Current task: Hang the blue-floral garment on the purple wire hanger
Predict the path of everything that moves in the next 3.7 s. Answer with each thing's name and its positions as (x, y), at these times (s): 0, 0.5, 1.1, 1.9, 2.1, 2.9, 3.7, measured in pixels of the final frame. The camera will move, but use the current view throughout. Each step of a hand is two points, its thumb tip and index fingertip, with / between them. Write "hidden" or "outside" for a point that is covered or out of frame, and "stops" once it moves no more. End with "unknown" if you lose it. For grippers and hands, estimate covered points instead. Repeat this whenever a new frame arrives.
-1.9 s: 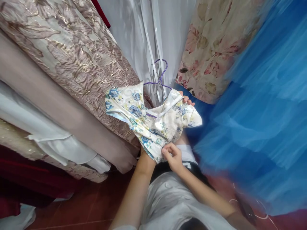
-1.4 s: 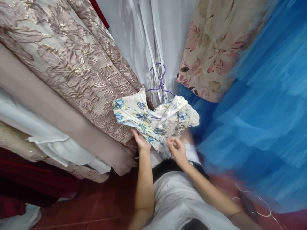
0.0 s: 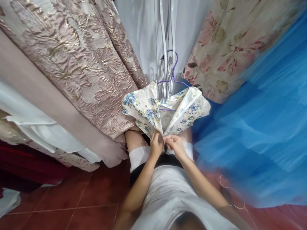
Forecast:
white garment with blue floral print: (163, 116) (164, 117) (167, 120) (173, 123) (192, 135) (171, 147) (162, 121)
left hand: (163, 137)/(163, 136) (170, 145)/(169, 151) (168, 96)/(169, 95) (151, 114)/(151, 119) (180, 130)/(181, 133) (168, 136)/(171, 141) (119, 110)/(115, 111)
right hand: (164, 138)/(165, 142) (169, 99)/(171, 103) (173, 97)/(173, 101) (163, 148)/(164, 149) (161, 154)/(162, 155) (177, 134)/(175, 142) (191, 82)/(191, 89)

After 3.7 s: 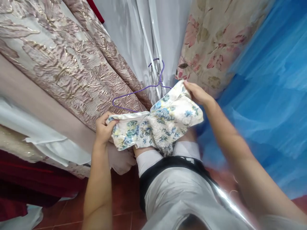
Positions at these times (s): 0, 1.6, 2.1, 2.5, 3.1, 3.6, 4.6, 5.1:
white garment with blue floral print: (161, 124) hidden (150, 119) (153, 121) (158, 120) (158, 118) (161, 119) (157, 121)
right hand: (181, 83)/(184, 90) (162, 146)/(153, 136) (174, 143)/(171, 145) (167, 139)/(166, 137) (165, 138)/(167, 142) (166, 135)/(167, 137) (159, 99)/(160, 103) (158, 107)/(160, 109)

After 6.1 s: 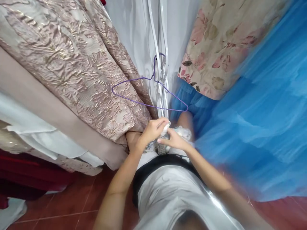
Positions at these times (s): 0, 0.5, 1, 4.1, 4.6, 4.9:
white garment with blue floral print: (170, 141) (179, 132) (160, 125) (153, 121) (153, 123) (156, 121)
purple wire hanger: (151, 92) (151, 92) (151, 92) hidden hidden (165, 90)
left hand: (165, 122)/(166, 124) (157, 133)/(151, 137) (129, 119)/(127, 120) unknown
right hand: (158, 139)/(161, 135) (206, 111)/(206, 115) (175, 90)/(182, 95) (154, 159)/(149, 169) (154, 162)/(151, 171) (163, 139)/(160, 142)

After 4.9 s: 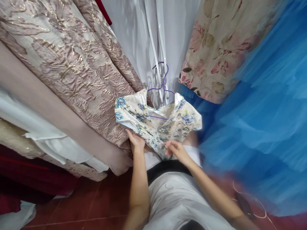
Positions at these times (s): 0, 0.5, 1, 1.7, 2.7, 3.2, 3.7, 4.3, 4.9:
white garment with blue floral print: (158, 125) (164, 123) (166, 119) (169, 120) (178, 116) (185, 114) (184, 152) (176, 129) (178, 148)
right hand: (165, 144)/(163, 146) (165, 135)/(166, 139) (170, 133)/(170, 135) (170, 101)/(170, 106) (172, 138)/(173, 141) (172, 141)/(173, 142) (173, 150)/(173, 149) (167, 153)/(166, 138) (202, 134)/(206, 137)

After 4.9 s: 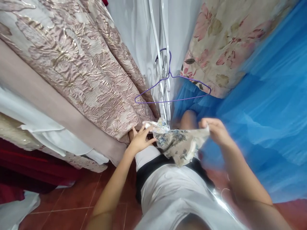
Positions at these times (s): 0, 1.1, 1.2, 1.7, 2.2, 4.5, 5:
white garment with blue floral print: (178, 142) (156, 124) (157, 122) (170, 127) (175, 121) hidden (155, 118)
purple wire hanger: (171, 88) (171, 88) (171, 88) (175, 89) (178, 85) hidden hidden
left hand: (154, 138)/(153, 129) (127, 104)/(127, 108) (134, 97)/(133, 100) (151, 94)/(152, 92) (152, 92)/(155, 91) unknown
right hand: (203, 128)/(207, 131) (183, 109)/(173, 103) (184, 111)/(174, 105) (207, 102)/(202, 92) (213, 86)/(217, 92) (170, 133)/(170, 128) (178, 134)/(177, 134)

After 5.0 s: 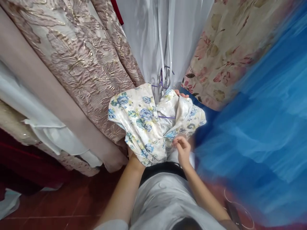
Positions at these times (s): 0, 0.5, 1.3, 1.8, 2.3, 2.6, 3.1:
white garment with blue floral print: (153, 125) (153, 124) (160, 120) (157, 123) (160, 122) (159, 125) (159, 121)
right hand: (175, 142)/(174, 142) (160, 138)/(162, 138) (165, 135)/(166, 138) (162, 103)/(164, 104) (165, 98)/(164, 97) (162, 102)/(161, 103) (161, 131)/(163, 133)

